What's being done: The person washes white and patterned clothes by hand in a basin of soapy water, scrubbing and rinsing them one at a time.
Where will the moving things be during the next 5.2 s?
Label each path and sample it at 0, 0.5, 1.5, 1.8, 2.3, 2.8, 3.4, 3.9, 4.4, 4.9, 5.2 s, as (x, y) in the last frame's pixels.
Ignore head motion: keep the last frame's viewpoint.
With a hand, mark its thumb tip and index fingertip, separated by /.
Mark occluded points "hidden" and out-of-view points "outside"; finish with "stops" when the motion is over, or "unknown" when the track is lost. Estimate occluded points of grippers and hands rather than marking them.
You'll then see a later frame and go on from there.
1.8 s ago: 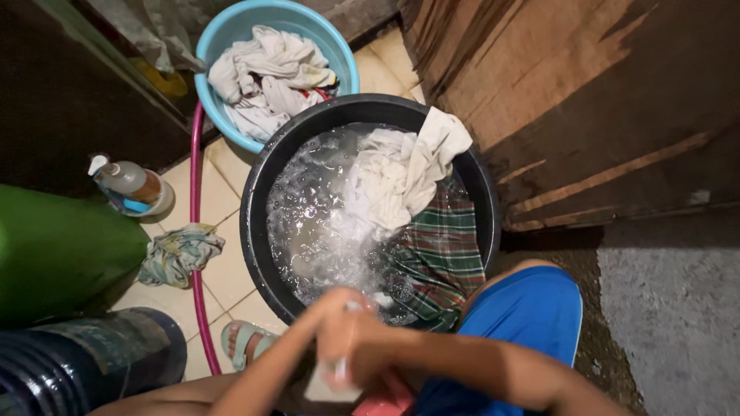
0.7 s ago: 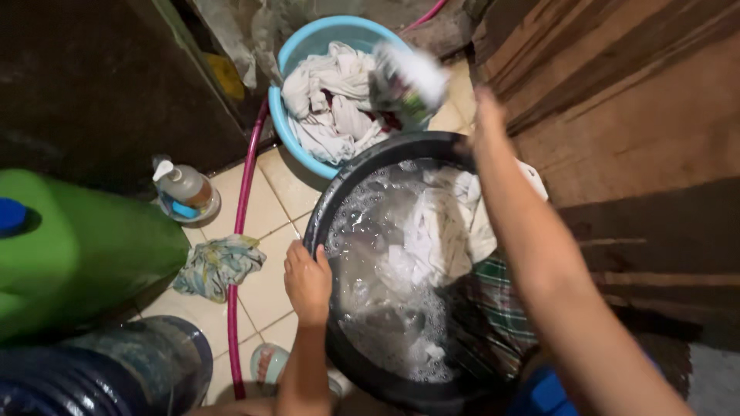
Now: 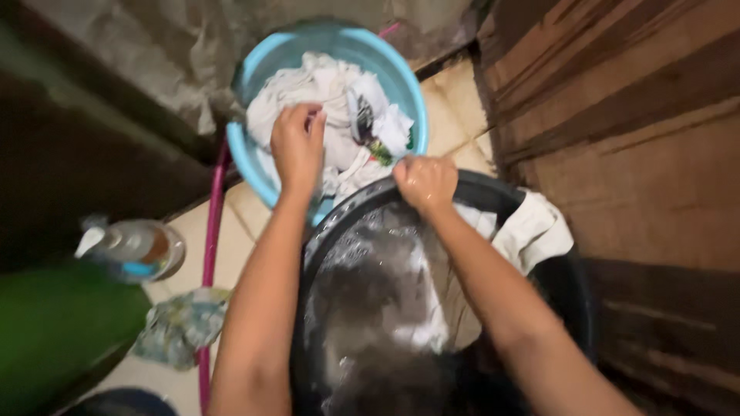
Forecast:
left hand: (318, 122)/(314, 116) (337, 98)/(330, 102) (314, 140)/(310, 132) (328, 130)/(320, 126) (332, 118)/(327, 115) (318, 123)/(315, 124) (260, 290)/(265, 288) (278, 299)/(283, 309) (274, 342)/(266, 322) (283, 345)/(264, 323) (353, 375)/(351, 349)
right hand: (402, 162)/(411, 170) (401, 173)/(411, 179) (400, 163)/(410, 173) (403, 167)/(411, 174) (403, 170)/(410, 177) (405, 171)/(411, 179) (396, 247)/(392, 248) (272, 348)/(259, 343) (366, 343)/(356, 342) (405, 310)/(408, 296) (435, 328)/(446, 305)

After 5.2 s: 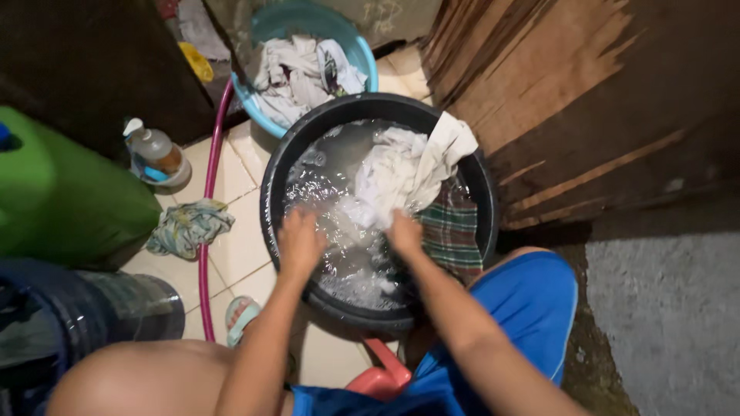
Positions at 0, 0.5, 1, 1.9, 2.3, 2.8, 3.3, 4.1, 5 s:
small cream cloth: (387, 176) (375, 211) (344, 191) (352, 220) (346, 222) (411, 172) (374, 242) (365, 224) (363, 266)
left hand: (316, 232)/(314, 214) (341, 233)/(339, 234) (328, 167)/(333, 155) (344, 239)/(338, 224) (323, 245)/(324, 209) (348, 204)/(350, 189) (369, 260)/(372, 236) (375, 232)/(376, 186) (379, 261)/(389, 266)
right hand: (385, 229)/(393, 212) (355, 253)/(351, 252) (376, 207)/(367, 196) (358, 234)/(364, 230) (351, 243)/(358, 236) (466, 161)/(470, 161) (381, 209)/(363, 208) (384, 217)/(356, 216) (346, 303)/(352, 295)

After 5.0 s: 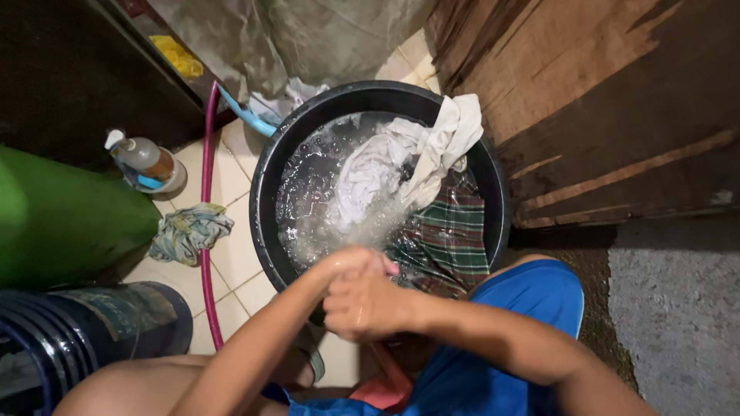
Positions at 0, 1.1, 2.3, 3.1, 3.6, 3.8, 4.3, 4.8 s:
small cream cloth: (361, 283) (346, 251) (276, 90) stops
white garment: (369, 177) (369, 177) (369, 221) (333, 231) (356, 223) (360, 223) (354, 225) (341, 231)
left hand: (383, 267)/(393, 271) (307, 232)/(322, 214) (329, 252)/(327, 226) (279, 246)/(277, 235) (341, 259)/(333, 253) (345, 212)/(347, 207) (340, 199)/(336, 196) (313, 198)/(315, 197)
right hand: (342, 328)/(348, 321) (380, 237)/(371, 236) (363, 286)/(360, 283) (397, 201)/(402, 184) (374, 234)/(378, 212) (373, 245)/(376, 223) (382, 249)/(379, 227) (381, 247)/(382, 224)

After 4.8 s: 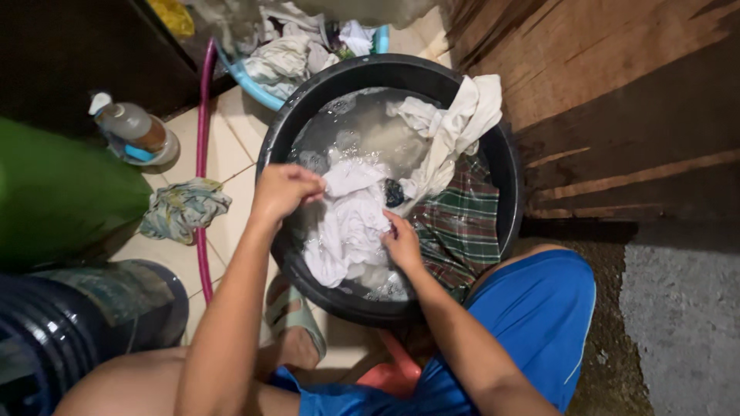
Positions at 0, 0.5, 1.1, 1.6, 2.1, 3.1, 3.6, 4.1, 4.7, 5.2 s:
white garment: (350, 222) (344, 224) (334, 221) (344, 212) (335, 212) (316, 217) stops
left hand: (318, 182)/(319, 182) (220, 166)/(220, 168) (316, 200)/(317, 203) (311, 184)/(312, 181) (248, 165)/(250, 167) (179, 176)/(183, 181) (217, 206)/(219, 211) (222, 219)/(227, 223) (244, 216)/(247, 219) (206, 192)/(219, 196)
right hand: (382, 236)/(385, 211) (386, 230)/(388, 210) (366, 224)/(363, 226) (373, 235)/(369, 235) (373, 235)/(368, 235) (350, 189)/(341, 191) (275, 190)/(259, 201) (340, 180)/(337, 185) (289, 188)/(278, 182) (385, 204)/(385, 195)

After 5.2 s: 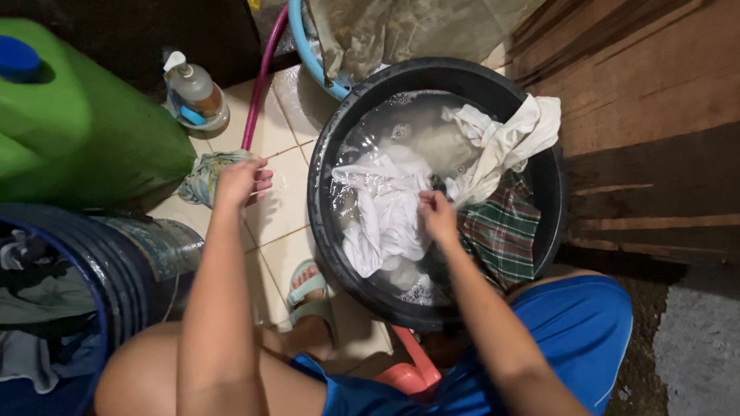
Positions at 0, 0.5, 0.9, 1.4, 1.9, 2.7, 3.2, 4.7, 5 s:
white garment: (386, 208) (386, 208) (386, 208) (386, 208) (386, 208) (386, 208) (386, 208) (411, 197) (414, 200)
left hand: (256, 161)/(266, 167) (238, 161)/(272, 171) (269, 175)/(270, 170) (307, 190)/(310, 178) (207, 199)/(209, 198) (288, 190)/(296, 192) (270, 199)/(275, 196) (367, 243)/(367, 234) (352, 223)/(352, 206)
right hand: (422, 204)/(423, 195) (418, 209)/(420, 202) (417, 203)/(415, 200) (416, 212)/(413, 208) (413, 204)/(412, 203) (310, 186)/(295, 187) (408, 181)/(403, 183) (458, 212)/(457, 203) (445, 222)/(446, 211)

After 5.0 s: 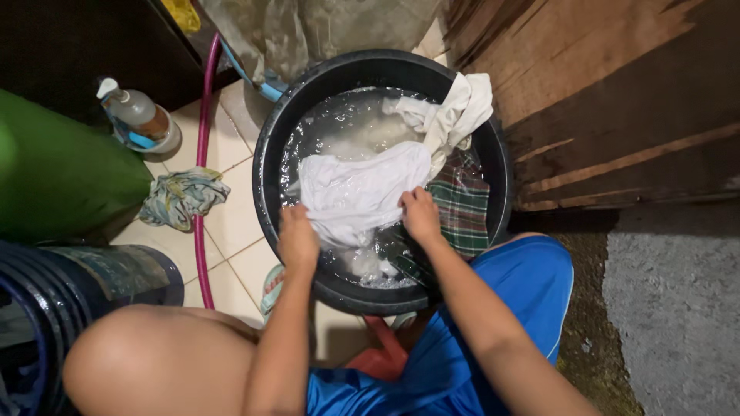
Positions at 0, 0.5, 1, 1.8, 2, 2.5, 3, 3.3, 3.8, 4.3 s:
left hand: (309, 225)/(307, 209) (371, 224)/(365, 226) (382, 220)/(381, 223) (241, 195)/(242, 195) (236, 200)/(238, 200) (223, 207)/(225, 205) (193, 226)/(195, 225) (187, 231)/(187, 229) (187, 228)/(186, 225) (242, 217)/(245, 206)
right hand: (404, 211)/(403, 200) (404, 213)/(408, 197) (403, 211)/(408, 199) (397, 212)/(400, 207) (387, 228)/(387, 224) (389, 233)/(388, 233) (396, 233)/(393, 230) (395, 233)/(391, 230) (395, 233)/(390, 230) (257, 229)/(243, 229)

